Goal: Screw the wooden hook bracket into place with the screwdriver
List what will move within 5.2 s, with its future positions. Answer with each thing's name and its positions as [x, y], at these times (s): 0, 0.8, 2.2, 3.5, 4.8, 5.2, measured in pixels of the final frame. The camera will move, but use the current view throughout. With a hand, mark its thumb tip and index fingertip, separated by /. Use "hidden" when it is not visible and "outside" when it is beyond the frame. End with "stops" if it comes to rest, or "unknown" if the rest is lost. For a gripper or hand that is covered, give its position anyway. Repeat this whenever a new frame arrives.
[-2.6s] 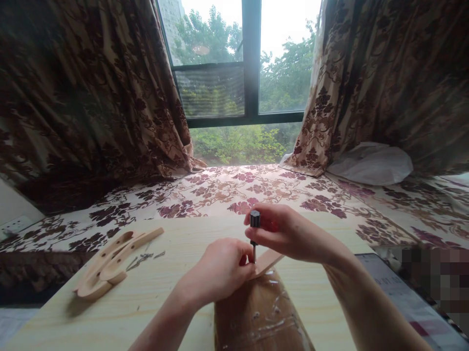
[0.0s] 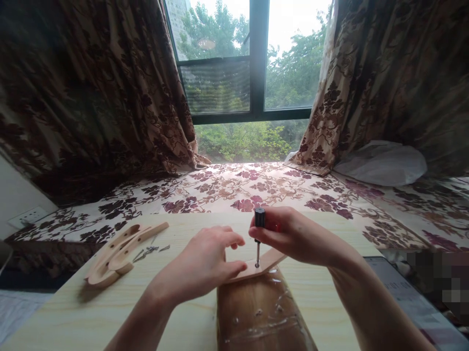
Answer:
wooden hook bracket: [254, 268] [256, 266] [262, 262] stops
plastic-wrapped brown wooden board: [262, 312] [258, 296] [259, 306] stops
left hand: [247, 264]/[248, 255] [242, 266]/[236, 282] [250, 268]/[252, 274] stops

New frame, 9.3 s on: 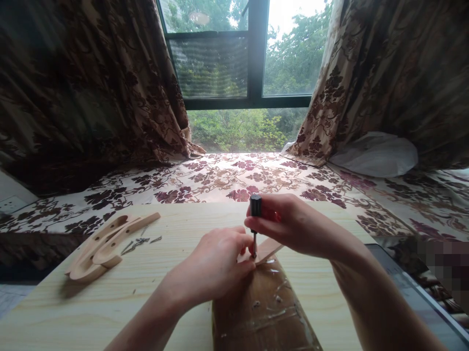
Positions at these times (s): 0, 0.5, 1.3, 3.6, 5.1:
black-handled screwdriver: [256, 216] [251, 218] [254, 220] [276, 241] [261, 241]
wooden hook bracket: [262, 253] [261, 254] [255, 260] [257, 272] [252, 267]
plastic-wrapped brown wooden board: [261, 307] [261, 307] [260, 295] [267, 293] [281, 321]
left hand: [249, 258]/[248, 267] [245, 260]/[248, 269] [241, 258]/[240, 275] [247, 291]/[243, 288] [280, 330]/[266, 272]
right hand: [251, 224]/[265, 230] [247, 226]/[260, 231] [250, 231]/[255, 236] [265, 249]/[269, 256] [265, 249]/[264, 246]

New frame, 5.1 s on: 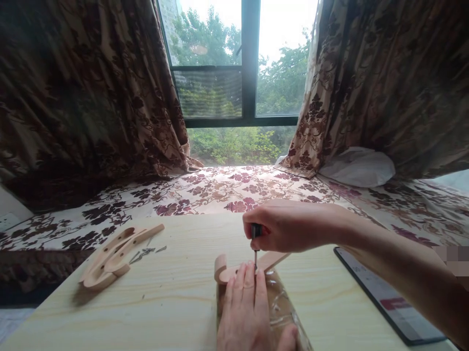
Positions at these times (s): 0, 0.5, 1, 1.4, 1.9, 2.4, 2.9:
right hand: [259, 245]/[258, 243] [253, 238]/[257, 238] [255, 233]/[254, 235] [252, 237]/[252, 238] [256, 231]/[255, 235] [248, 233]/[250, 234] [251, 231]/[255, 233]

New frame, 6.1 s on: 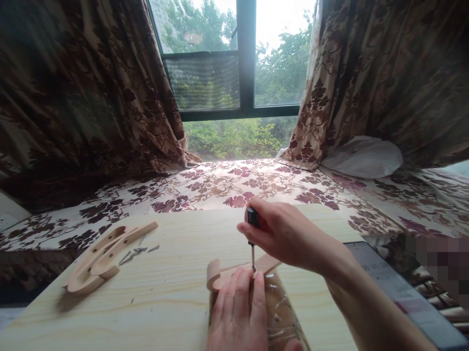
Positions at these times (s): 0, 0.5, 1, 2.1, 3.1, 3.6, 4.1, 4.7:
right hand: [243, 227]/[252, 228] [243, 231]/[255, 230] [244, 227]/[255, 229] [243, 231]/[261, 232] [243, 229]/[260, 232] [244, 231]/[260, 235] [245, 232]/[256, 236] [243, 228]/[259, 229]

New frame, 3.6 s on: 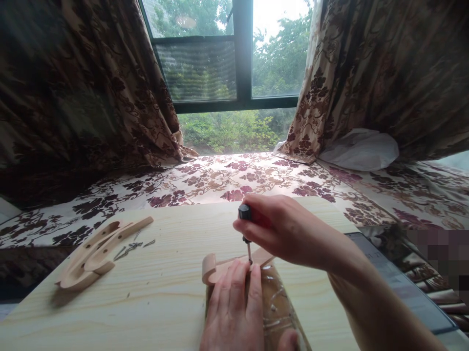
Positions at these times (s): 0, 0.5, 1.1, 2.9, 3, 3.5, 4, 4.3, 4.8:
black-handled screwdriver: [245, 226] [247, 227] [246, 224] [237, 231] [241, 236] [245, 240] [243, 238] stops
left hand: [274, 324]/[256, 268] [274, 325]/[256, 269] [275, 326]/[256, 269] [258, 298]/[250, 265] [260, 302]/[250, 265] [261, 312]/[252, 266] [268, 318]/[254, 267] [261, 318]/[254, 268] [263, 317]/[253, 269]
right hand: [239, 225]/[255, 229] [240, 226]/[251, 230] [238, 222]/[254, 223] [232, 234]/[236, 230] [242, 242]/[238, 236] [249, 238]/[240, 235] [250, 237]/[241, 239] [248, 233]/[241, 232] [248, 236]/[241, 235]

